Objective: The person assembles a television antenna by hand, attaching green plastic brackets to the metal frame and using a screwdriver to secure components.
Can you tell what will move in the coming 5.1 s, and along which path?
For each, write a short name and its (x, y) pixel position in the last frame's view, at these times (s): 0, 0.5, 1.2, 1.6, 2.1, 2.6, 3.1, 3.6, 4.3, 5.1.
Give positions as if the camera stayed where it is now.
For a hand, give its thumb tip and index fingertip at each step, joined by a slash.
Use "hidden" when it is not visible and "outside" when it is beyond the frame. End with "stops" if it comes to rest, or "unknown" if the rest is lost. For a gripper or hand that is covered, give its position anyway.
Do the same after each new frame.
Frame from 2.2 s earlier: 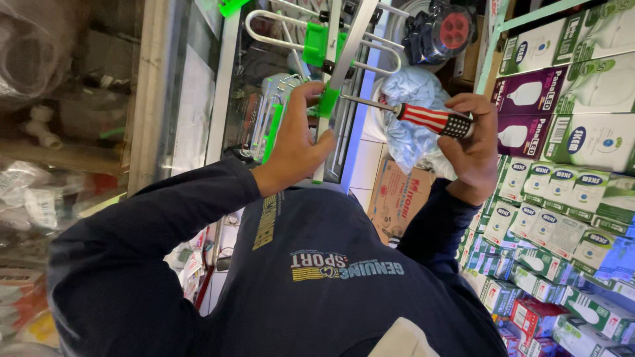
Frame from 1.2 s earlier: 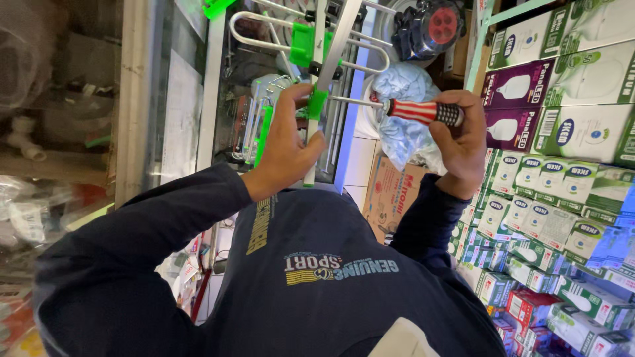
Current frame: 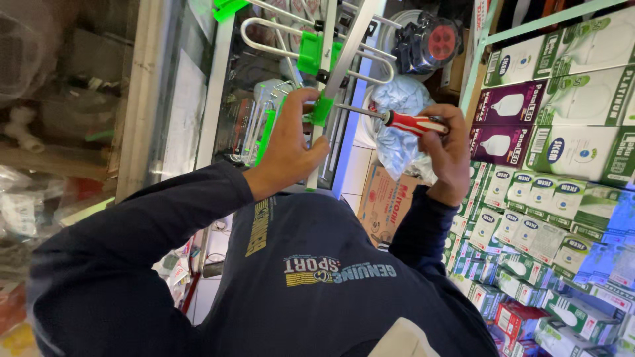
left hand: (322, 139)/(315, 94) (314, 99)/(315, 96) (310, 99)/(310, 94) (308, 100)/(308, 96) (311, 103)/(313, 98) (316, 105)/(318, 98) (319, 104)/(319, 100) (318, 106)/(320, 100) (317, 107)/(319, 101) (316, 103)/(313, 106)
right hand: (432, 126)/(432, 112) (438, 122)/(438, 109) (433, 117)/(427, 108) (431, 119)/(430, 109) (430, 123)/(423, 114) (433, 128)/(426, 121) (424, 137)/(428, 120) (425, 146)/(437, 125) (432, 131)/(428, 120) (425, 150)/(437, 127)

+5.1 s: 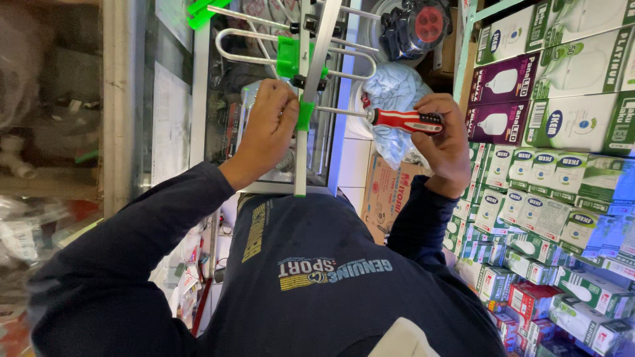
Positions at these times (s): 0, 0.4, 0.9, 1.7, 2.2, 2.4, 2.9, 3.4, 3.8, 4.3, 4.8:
right hand: (414, 137)/(423, 112) (418, 120)/(409, 111) (414, 121)/(405, 114) (415, 114)/(410, 105) (409, 123)/(406, 107) (415, 124)/(425, 105) (418, 123)/(415, 108) (414, 122)/(407, 112) (411, 132)/(417, 111) (409, 132)/(417, 113) (407, 137)/(421, 123)

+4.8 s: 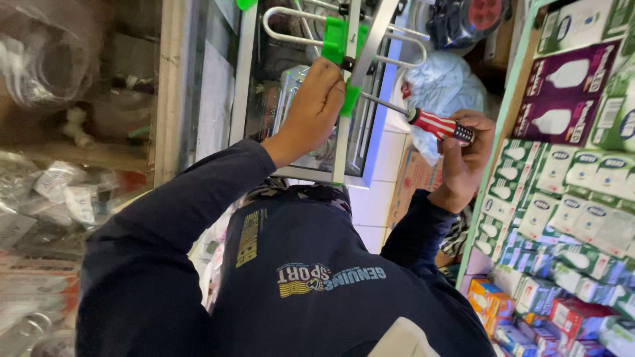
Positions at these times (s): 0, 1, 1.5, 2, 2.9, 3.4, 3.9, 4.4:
metal TV antenna with green brackets: (350, 43) (338, 50) (335, 52) (336, 52) (331, 45) (325, 44) stops
screwdriver with American flag handle: (417, 117) (399, 121) (403, 116) (403, 124) (402, 126) (384, 125) (390, 117) (385, 117)
left hand: (340, 85)/(337, 89) (317, 97)/(315, 101) (317, 97)/(317, 103) (314, 96)/(312, 100) (306, 86)/(306, 92) (299, 84)/(302, 86) stops
right hand: (447, 137)/(464, 123) (436, 149)/(448, 121) (445, 139)/(459, 111) (441, 150)/(458, 129) (436, 157)/(454, 136) (433, 135)/(429, 126) (436, 130)/(439, 116) (432, 129)/(432, 116)

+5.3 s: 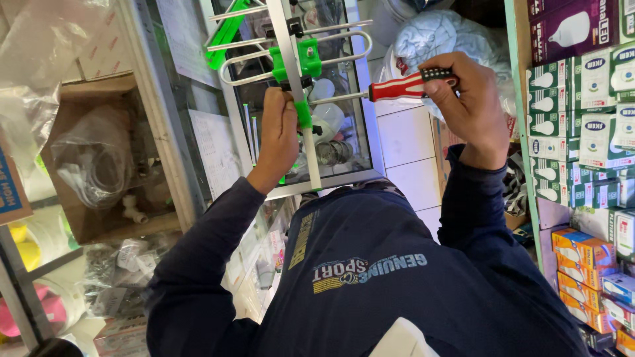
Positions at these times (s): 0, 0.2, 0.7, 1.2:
right hand: (424, 79)/(428, 70) (421, 94)/(423, 77) (413, 98)/(416, 72) (414, 104)/(422, 77)

